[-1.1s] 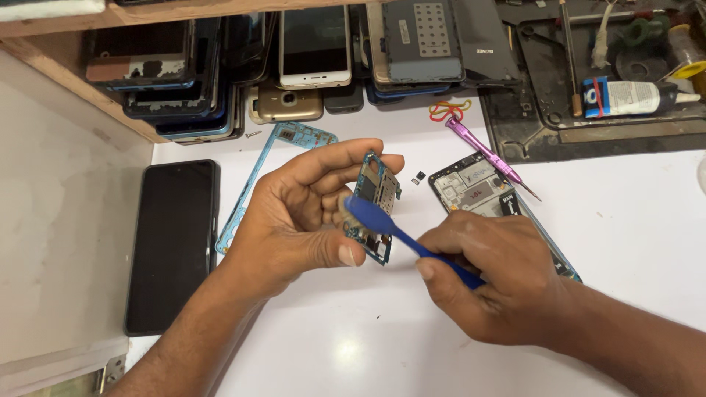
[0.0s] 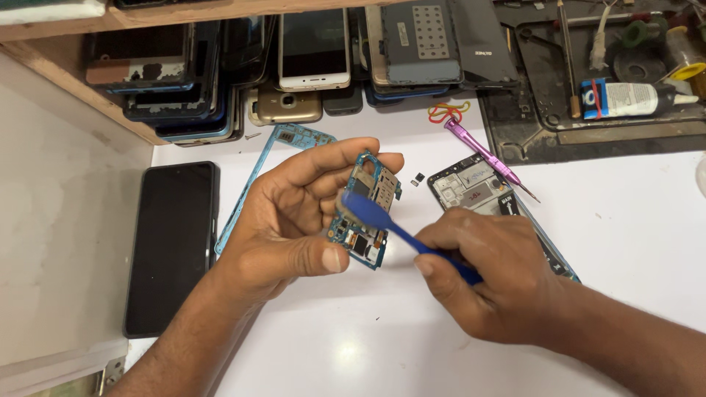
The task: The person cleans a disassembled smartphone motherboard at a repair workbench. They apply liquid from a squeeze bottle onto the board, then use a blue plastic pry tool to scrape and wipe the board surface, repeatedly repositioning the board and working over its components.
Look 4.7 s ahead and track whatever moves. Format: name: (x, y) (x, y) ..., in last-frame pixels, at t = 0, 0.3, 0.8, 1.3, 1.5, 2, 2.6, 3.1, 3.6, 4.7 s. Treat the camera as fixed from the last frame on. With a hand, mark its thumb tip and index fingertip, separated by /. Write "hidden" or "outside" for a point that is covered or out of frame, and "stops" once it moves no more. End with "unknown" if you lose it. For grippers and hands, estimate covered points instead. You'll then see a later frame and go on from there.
blue smartphone motherboard: (365, 212) (358, 217) (347, 198) (360, 203) (361, 210) (391, 225) (402, 217) (408, 221) (405, 210) (392, 222)
blue toothbrush: (425, 249) (428, 222) (456, 136) (478, 124) (480, 127) (480, 141) (486, 141) stops
left hand: (347, 257)/(369, 144) (333, 258)/(368, 149) (317, 220)/(357, 139) (338, 215)/(372, 153) (343, 224)/(379, 153) (369, 276)/(395, 163) (384, 274)/(397, 156) (388, 281)/(400, 161) (388, 271)/(392, 151) (389, 268)/(393, 170)
right hand: (419, 259)/(429, 246) (426, 234)/(437, 225) (454, 166)/(466, 151) (481, 136)/(485, 119) (485, 141)/(486, 124) (488, 142)/(479, 125) (420, 270)/(453, 162) (427, 272)/(467, 162) (426, 260)/(454, 163) (427, 268)/(443, 172)

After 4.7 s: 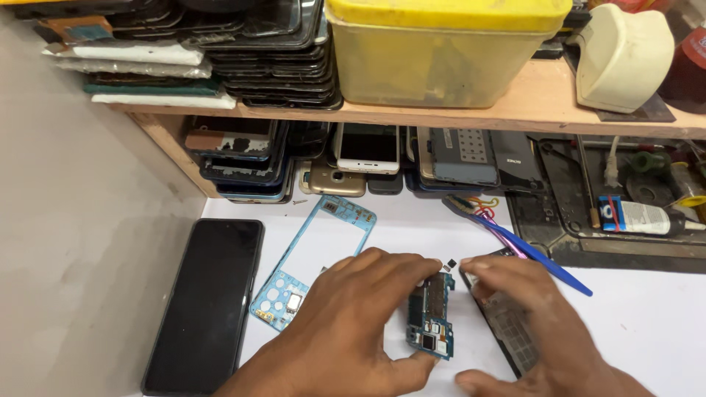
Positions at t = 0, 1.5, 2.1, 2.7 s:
blue smartphone motherboard: (430, 314) (419, 298) (418, 302) (422, 308)
blue toothbrush: (520, 244) (514, 244) (474, 310) (483, 299)
left hand: (425, 363)/(434, 262) (405, 360)/(443, 251) (406, 375)/(441, 249) (409, 382)/(444, 258)
right hand: (458, 366)/(483, 272) (526, 248)/(515, 236) (478, 314)/(478, 301) (482, 301)/(483, 287)

